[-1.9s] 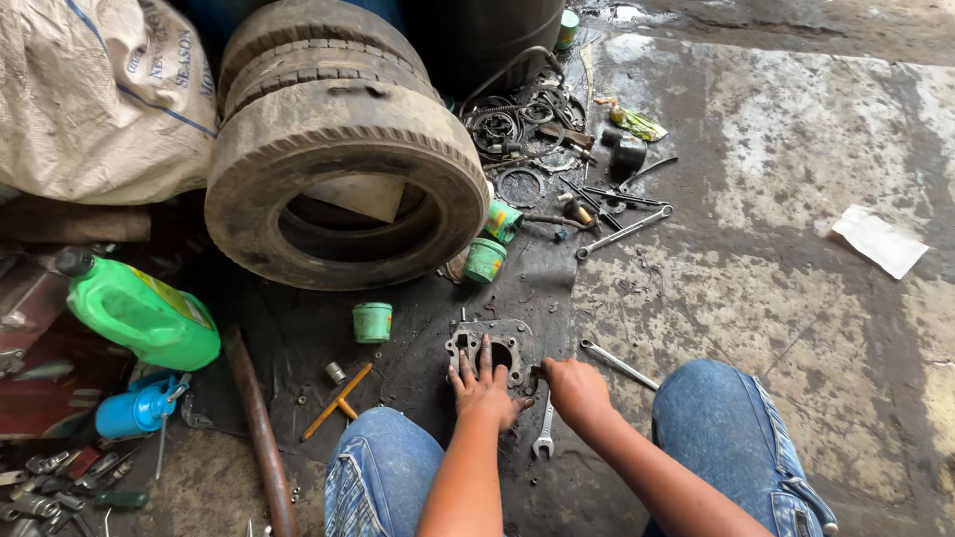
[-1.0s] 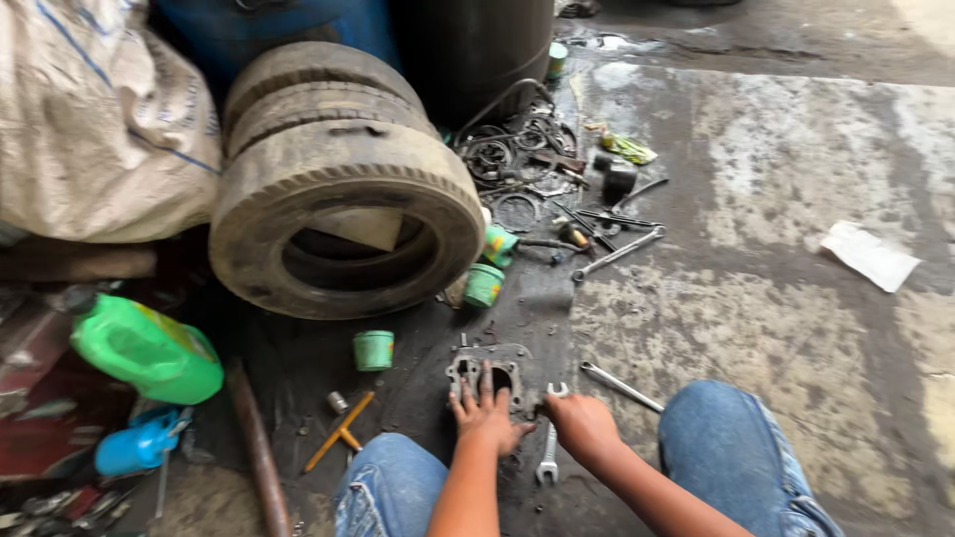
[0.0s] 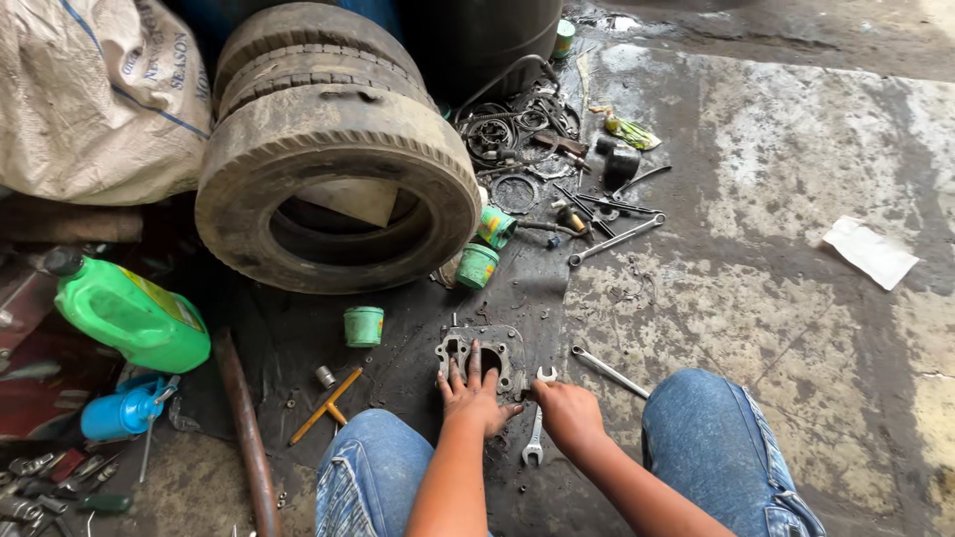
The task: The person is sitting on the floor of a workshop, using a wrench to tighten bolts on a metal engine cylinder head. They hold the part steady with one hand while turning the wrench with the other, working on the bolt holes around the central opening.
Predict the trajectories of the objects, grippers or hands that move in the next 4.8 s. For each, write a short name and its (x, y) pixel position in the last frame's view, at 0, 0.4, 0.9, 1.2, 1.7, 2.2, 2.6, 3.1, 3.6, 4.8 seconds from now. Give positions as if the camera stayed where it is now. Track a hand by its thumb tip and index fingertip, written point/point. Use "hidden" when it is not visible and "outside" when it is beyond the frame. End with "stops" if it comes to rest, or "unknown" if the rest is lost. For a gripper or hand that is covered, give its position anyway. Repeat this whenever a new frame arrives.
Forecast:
small dark metal scraper blade: (531, 392) (532, 373) (533, 372) (532, 371) (520, 384) (517, 368) (518, 378) (520, 370) (521, 375) (515, 385)
right hand: (549, 400)/(538, 394) (541, 377)/(544, 377) (547, 379)/(541, 375) (542, 381)/(539, 379) (540, 386)/(532, 383) (526, 375)/(528, 373) (523, 382)/(530, 382) (518, 373)/(530, 373) (524, 368)/(531, 367) (514, 383)/(526, 383)

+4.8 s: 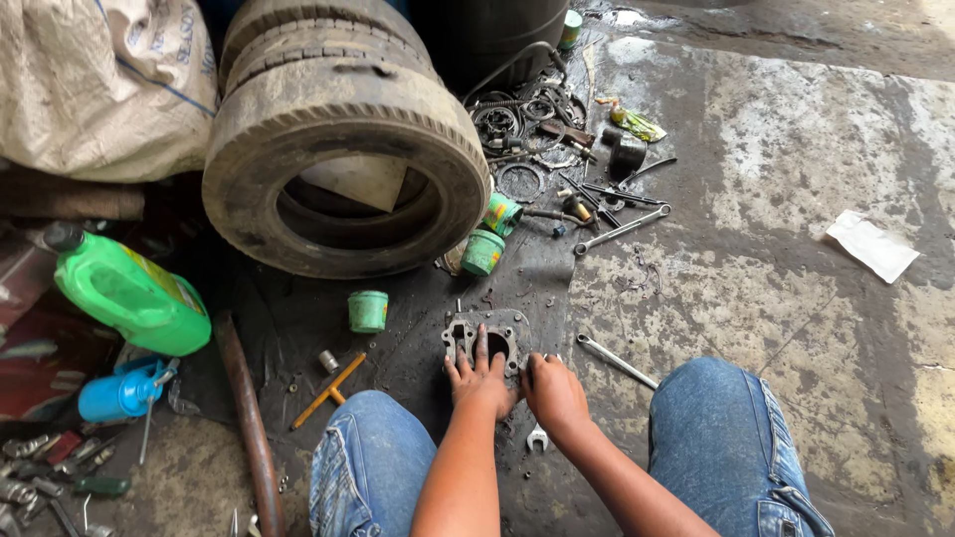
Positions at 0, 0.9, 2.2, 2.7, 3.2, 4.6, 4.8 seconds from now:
small dark metal scraper blade: (524, 373) (520, 362) (520, 367) (519, 371) (537, 346) (547, 365) (539, 359)
left hand: (516, 393)/(499, 353) (515, 391)/(500, 353) (517, 394)/(501, 355) (515, 394)/(502, 354) (516, 393)/(498, 352) (511, 347)/(492, 343) (485, 325)/(468, 303)
right hand: (523, 371)/(534, 371) (520, 366)/(531, 362) (517, 372)/(529, 367) (519, 369)/(528, 361) (530, 351)/(540, 344) (541, 377)/(546, 363) (535, 377)/(539, 359)

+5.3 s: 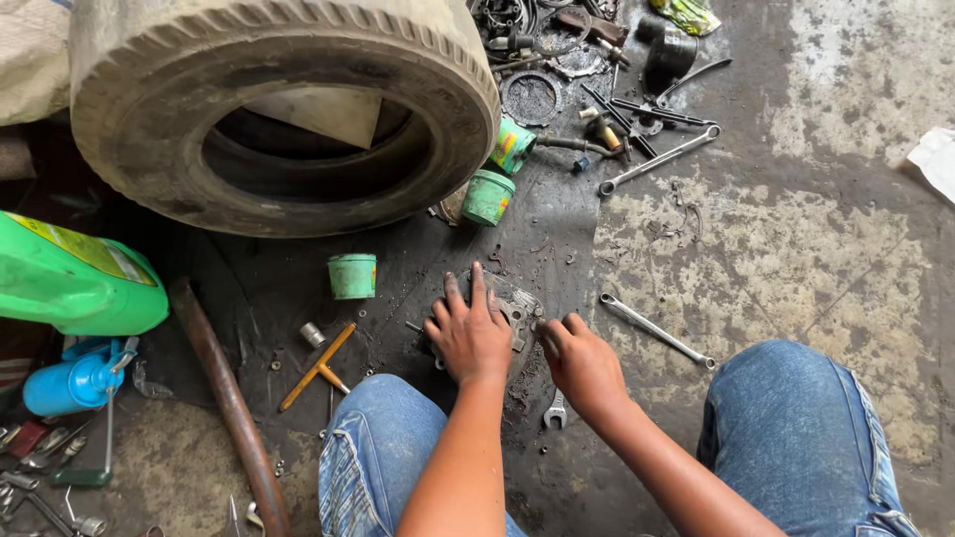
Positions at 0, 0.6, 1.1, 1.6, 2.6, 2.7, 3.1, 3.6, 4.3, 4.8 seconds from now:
small dark metal scraper blade: (543, 333) (535, 340) (536, 342) (535, 344) (541, 318) (538, 317) (563, 315) (562, 289) (538, 306) (538, 312)
right hand: (541, 343)/(542, 331) (561, 366)/(532, 337) (558, 362)/(534, 339) (563, 368)/(534, 345) (563, 333)/(552, 323) (566, 325)/(552, 315) (581, 324)/(567, 321) (568, 296)/(574, 289) (564, 320)/(555, 310) (558, 332)/(554, 321)

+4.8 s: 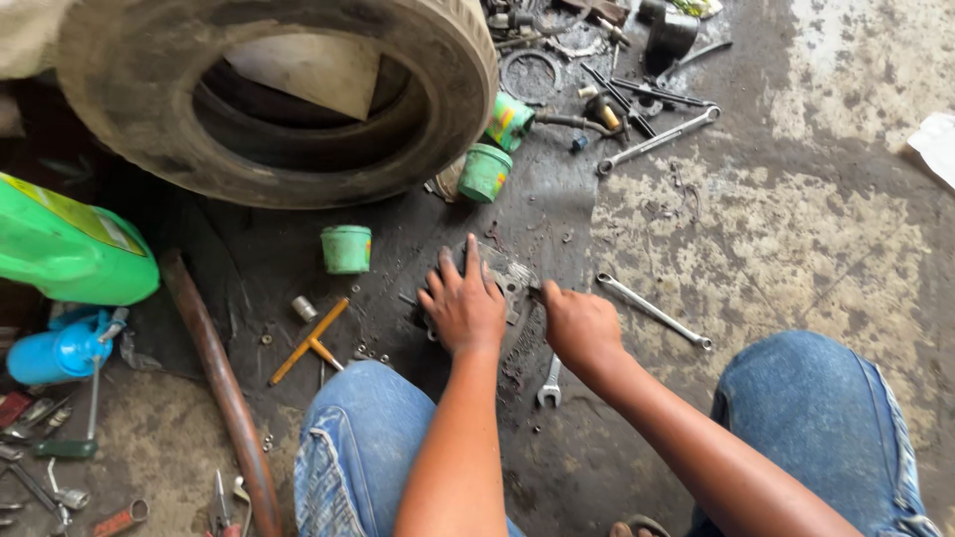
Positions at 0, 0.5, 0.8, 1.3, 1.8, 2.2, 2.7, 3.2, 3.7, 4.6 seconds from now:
small dark metal scraper blade: (537, 294) (531, 293) (532, 302) (544, 297) (545, 301) (539, 307) (679, 217) (644, 247) (645, 240) (555, 296)
left hand: (486, 272)/(470, 238) (489, 273)/(472, 236) (487, 273)/(472, 239) (486, 275)/(470, 239) (486, 275)/(470, 238) (487, 273)/(472, 236) (493, 274)/(493, 223) (520, 264)/(511, 209) (505, 292)/(427, 260) (547, 271)/(478, 226)
right hand: (557, 313)/(553, 302) (548, 303)/(543, 294) (549, 318)/(546, 304) (561, 313)/(562, 308) (566, 315)/(560, 308) (556, 319)/(550, 313) (680, 251)/(681, 251) (645, 249)/(653, 257) (645, 238)/(652, 251) (556, 304)/(572, 303)

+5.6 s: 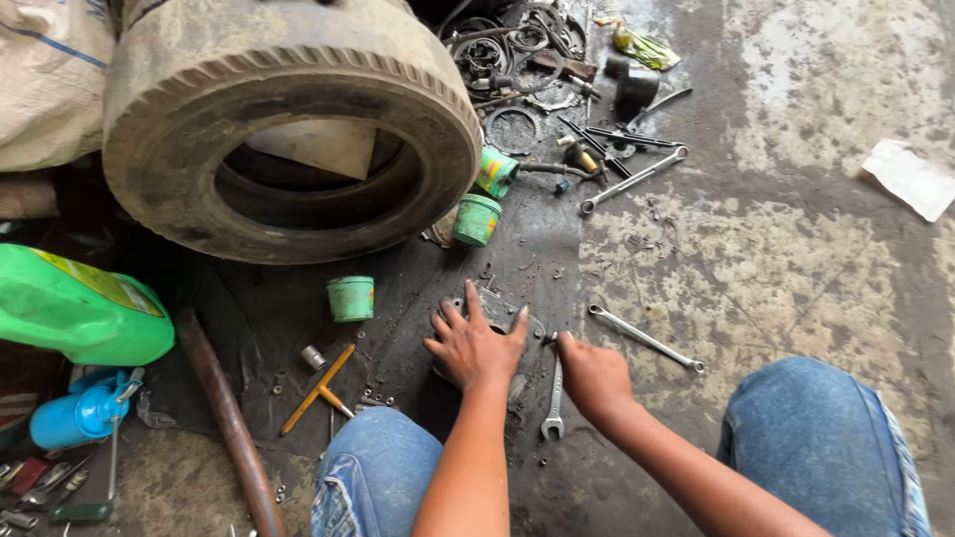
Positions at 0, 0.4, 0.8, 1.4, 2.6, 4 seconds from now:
small dark metal scraper blade: (552, 339) (538, 353) (541, 335) (542, 337) (534, 358) (544, 343)
right hand: (568, 360)/(563, 355) (560, 363)/(553, 355) (561, 356)/(557, 353) (550, 349)/(555, 347) (554, 360)/(554, 358) (548, 353)/(558, 351)

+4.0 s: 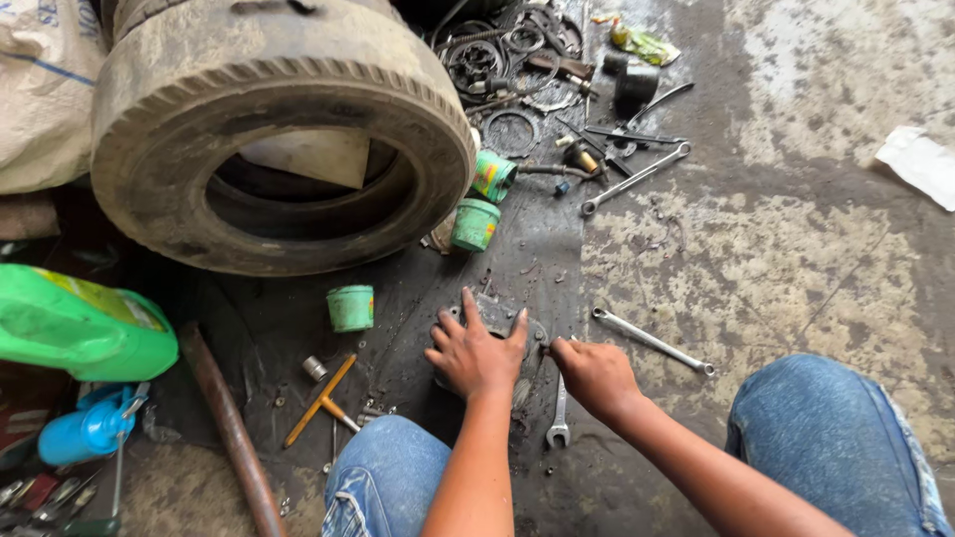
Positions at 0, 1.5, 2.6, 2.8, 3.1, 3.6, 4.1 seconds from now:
small dark metal scraper blade: (546, 349) hidden (551, 333) (544, 320) (541, 327) (542, 316) (537, 338)
left hand: (525, 316)/(461, 290) (529, 313)/(476, 282) (507, 304)/(453, 279) (509, 302)/(458, 275) (508, 305)/(459, 280) (502, 304)/(455, 279) (500, 300)/(454, 277)
right hand: (551, 359)/(561, 357) (548, 391)/(544, 383) (564, 343)/(559, 336) (568, 333)/(559, 327) (566, 342)/(552, 328) (563, 334)/(556, 321) (555, 347)/(552, 342)

